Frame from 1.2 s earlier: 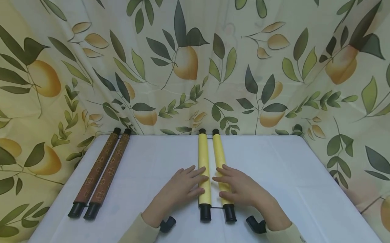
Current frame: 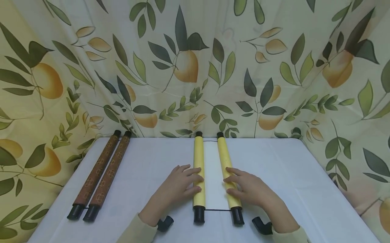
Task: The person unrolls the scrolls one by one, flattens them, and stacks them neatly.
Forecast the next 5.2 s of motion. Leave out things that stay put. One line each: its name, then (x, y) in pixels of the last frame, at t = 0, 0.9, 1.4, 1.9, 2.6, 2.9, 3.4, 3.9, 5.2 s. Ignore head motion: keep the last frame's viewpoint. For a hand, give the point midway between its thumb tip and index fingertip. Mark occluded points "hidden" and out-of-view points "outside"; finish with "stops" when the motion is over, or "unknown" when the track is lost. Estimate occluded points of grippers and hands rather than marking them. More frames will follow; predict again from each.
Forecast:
left hand: (209, 184) (208, 182) (206, 182) (205, 179) (204, 180) (202, 179) (201, 179) (201, 178) (198, 176)
right hand: (232, 187) (237, 185) (239, 184) (240, 185) (242, 184) (243, 184) (244, 184) (246, 185) (249, 186)

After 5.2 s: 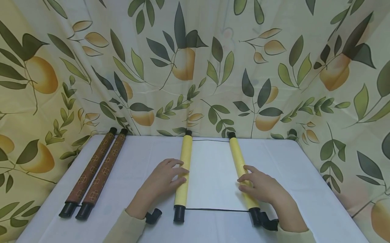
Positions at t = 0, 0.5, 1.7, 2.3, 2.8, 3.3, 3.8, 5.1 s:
left hand: (194, 176) (193, 175) (191, 174) (189, 174) (188, 173) (185, 172) (184, 172) (179, 170)
right hand: (245, 186) (246, 186) (248, 184) (249, 183) (252, 183) (253, 182) (255, 182) (256, 180)

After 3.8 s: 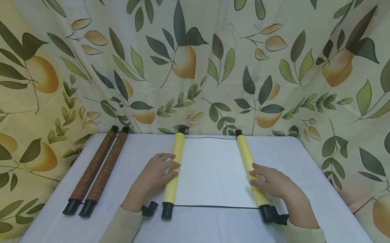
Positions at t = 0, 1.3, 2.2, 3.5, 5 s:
left hand: (185, 169) (181, 168) (180, 169) (178, 169) (173, 169)
right hand: (256, 179) (257, 177) (257, 179) (263, 179) (268, 177)

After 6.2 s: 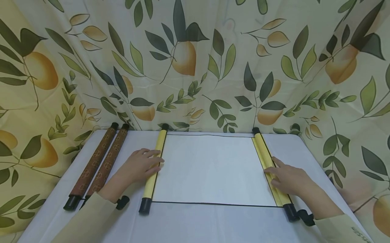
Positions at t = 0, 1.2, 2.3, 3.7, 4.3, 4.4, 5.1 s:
brown patterned scroll with black ends: (101, 163) (101, 163) (100, 163) (120, 169) (160, 162) (167, 160) (188, 158)
left hand: (168, 164) (156, 163) (99, 159) (123, 165) (165, 153) (172, 153) (191, 149)
right hand: (275, 177) (278, 178) (177, 163) (128, 162) (166, 157) (173, 157) (199, 150)

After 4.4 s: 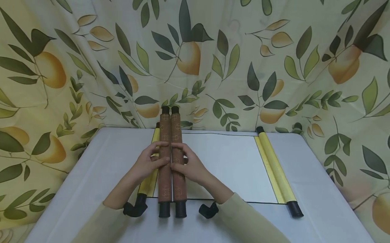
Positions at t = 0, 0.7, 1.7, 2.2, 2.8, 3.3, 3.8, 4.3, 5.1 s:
brown patterned scroll with black ends: (171, 157) (192, 156) stops
left hand: (176, 151) (195, 147) (198, 149) (197, 148) (195, 147) (194, 146) (192, 145) stops
right hand: (178, 154) (202, 148) (208, 151) (209, 150) (211, 150) stops

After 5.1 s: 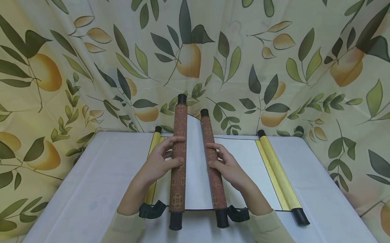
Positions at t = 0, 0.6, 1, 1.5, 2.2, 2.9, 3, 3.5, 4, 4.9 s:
left hand: (191, 149) (190, 149) (190, 148) (190, 148) (188, 146) (185, 144) (184, 144) (181, 143) (180, 143) (178, 142)

